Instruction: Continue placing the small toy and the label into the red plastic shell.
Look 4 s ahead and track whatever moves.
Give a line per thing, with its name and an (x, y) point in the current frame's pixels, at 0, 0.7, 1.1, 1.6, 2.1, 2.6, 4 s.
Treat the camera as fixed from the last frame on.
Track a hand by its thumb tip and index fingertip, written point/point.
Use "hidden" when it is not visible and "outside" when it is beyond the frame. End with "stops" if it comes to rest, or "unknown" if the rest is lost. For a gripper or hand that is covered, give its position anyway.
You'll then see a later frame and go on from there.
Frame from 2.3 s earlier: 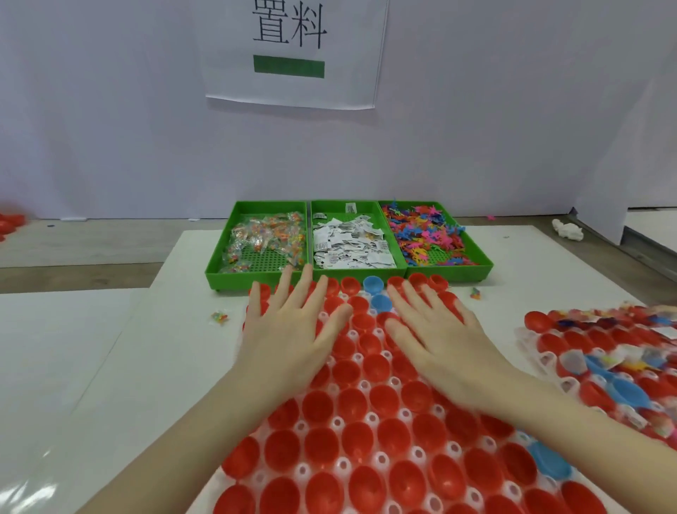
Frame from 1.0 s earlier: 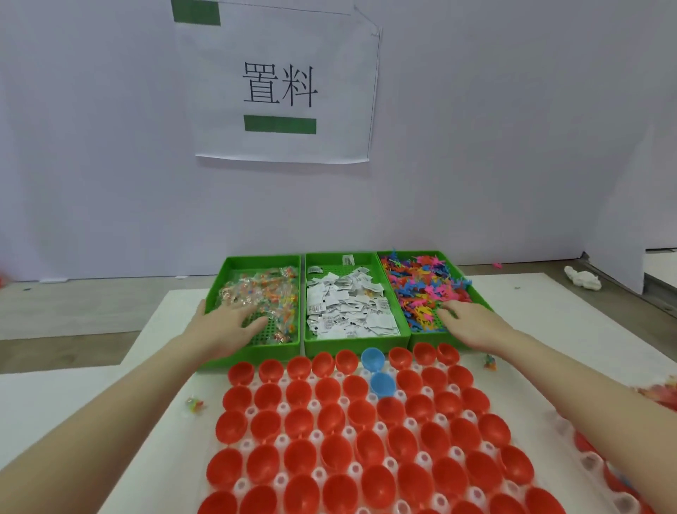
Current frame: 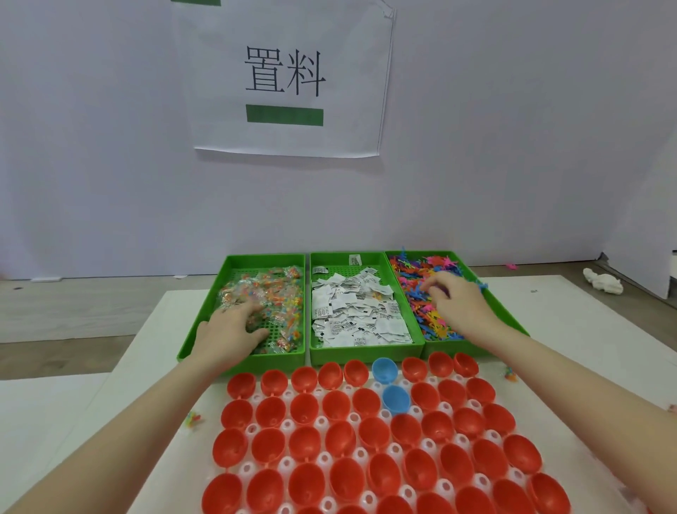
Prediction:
small purple toy: hidden hidden hidden hidden (261, 296) (216, 309) (242, 381)
white printed label: hidden (389, 297) (329, 309) (255, 324) (246, 323) (210, 317) hidden
clear packet of colorful beads: (250, 301) (247, 302) (283, 298) (234, 324) (258, 335) hidden hidden
left hand: (268, 324)/(261, 298) (244, 321)/(253, 303) (312, 306)/(300, 278) (263, 323)/(254, 299) (261, 325)/(254, 297) (207, 322)/(224, 290) (264, 380)/(260, 382)
right hand: (428, 284)/(416, 285) (390, 288)/(393, 301) (336, 294)/(346, 310) (304, 289)/(283, 267) (259, 295)/(240, 284) (217, 314)/(210, 292) (240, 371)/(231, 365)

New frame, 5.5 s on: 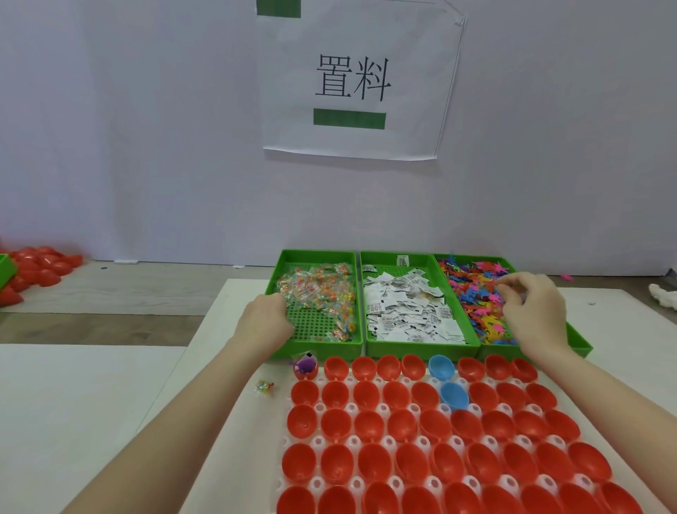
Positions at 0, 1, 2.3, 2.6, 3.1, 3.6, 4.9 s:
small blue toy: hidden hidden hidden (394, 288) (366, 301) (340, 322) (341, 354)
white printed label: hidden hidden (337, 319) (343, 318) (347, 312) (327, 313) (338, 349)
clear packet of colorful beads: hidden (271, 294) hidden hidden (365, 326) (344, 333) (336, 357)
left hand: (281, 322)/(281, 316) (281, 295)/(284, 288) (340, 321)/(362, 326) (347, 320)/(365, 323) (359, 317)/(378, 316) (342, 311)/(374, 312) (341, 359)/(331, 337)
right hand: (499, 283)/(491, 283) (379, 321)/(378, 303) (338, 276)/(334, 279) (377, 261)/(351, 245) (352, 280)/(339, 265) (323, 286)/(316, 270) (334, 356)/(329, 346)

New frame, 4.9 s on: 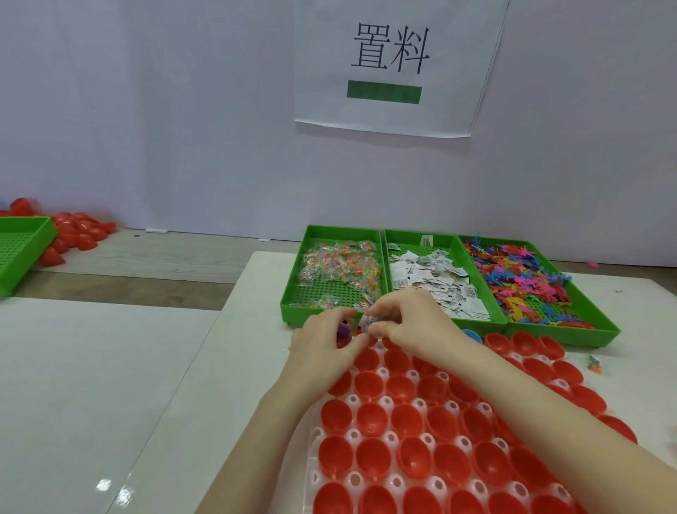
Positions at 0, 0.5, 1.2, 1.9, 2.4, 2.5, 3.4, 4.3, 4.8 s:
small blue toy: (369, 324) (362, 331) (371, 336) stops
white printed label: hidden hidden hidden hidden hidden hidden hidden (427, 275) (391, 255)
clear packet of colorful beads: hidden hidden hidden hidden hidden hidden (303, 264) (332, 270) (378, 260)
left hand: (372, 328)/(361, 308) (366, 332)/(367, 315) (369, 326)/(373, 314) (301, 284)/(302, 274) (321, 294)/(319, 297) (312, 292)/(316, 290) (298, 263)/(311, 248) (336, 271)/(346, 247) (401, 269)/(389, 240)
right hand: (365, 325)/(359, 316) (375, 319)/(356, 317) (370, 324)/(351, 319) (504, 311)/(513, 312) (531, 297)/(526, 288) (542, 296)/(534, 277) (524, 271)/(507, 263) (420, 269)/(427, 269) (394, 252)/(390, 248)

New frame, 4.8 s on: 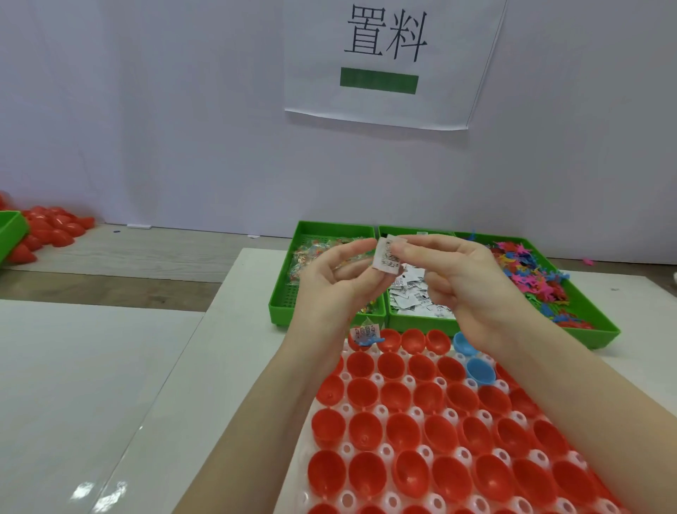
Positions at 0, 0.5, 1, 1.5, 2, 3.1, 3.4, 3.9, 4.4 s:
small yellow toy: hidden (442, 273) (411, 258) (408, 266) (398, 289) hidden hidden (398, 337) (398, 337)
white printed label: (387, 255) (384, 259) (404, 271) (404, 283) (403, 299) hidden hidden (391, 329) (391, 329)
clear packet of colorful beads: (372, 260) (376, 266) (410, 281) (404, 290) hidden hidden hidden hidden hidden
left hand: (397, 270)/(384, 238) (385, 255)/(364, 229) (414, 263)/(408, 242) (403, 276)/(407, 245) (398, 280)/(394, 235) (399, 330)/(393, 300) (398, 328)/(391, 297) (353, 269)/(353, 265) (342, 298)/(321, 272)
right hand: (389, 251)/(386, 246) (425, 234)/(402, 218) (409, 237)/(422, 189) (407, 252)/(412, 172) (394, 280)/(377, 270) (398, 332)/(378, 327) (384, 329)/(370, 326) (501, 269)/(504, 261) (512, 314)/(524, 316)

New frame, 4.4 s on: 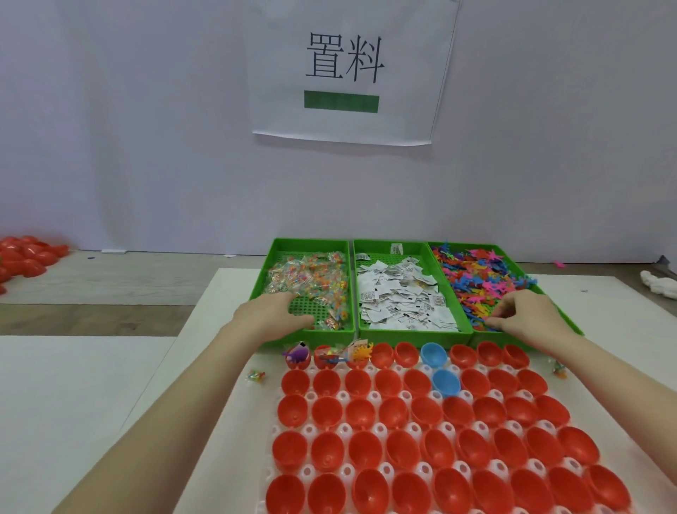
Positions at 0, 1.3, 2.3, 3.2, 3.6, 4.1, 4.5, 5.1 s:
small pink toy: hidden hidden (430, 275) (424, 273) (389, 295) (376, 305) (388, 321) (386, 342)
white printed label: hidden (424, 317) (379, 312) (381, 313) (386, 316) (381, 319) (391, 330) (389, 351)
left hand: (315, 315)/(295, 289) (326, 293)/(325, 282) (379, 306)/(388, 313) (384, 302)/(390, 318) (389, 305)/(402, 316) (382, 310)/(390, 301) (386, 328)/(379, 301) (394, 367)/(393, 344)
right hand: (483, 321)/(493, 323) (414, 308)/(424, 313) (408, 260)/(379, 263) (415, 261)/(394, 257) (391, 285)/(382, 276) (372, 300)/(361, 289) (388, 314)/(378, 305) (387, 334)/(377, 332)

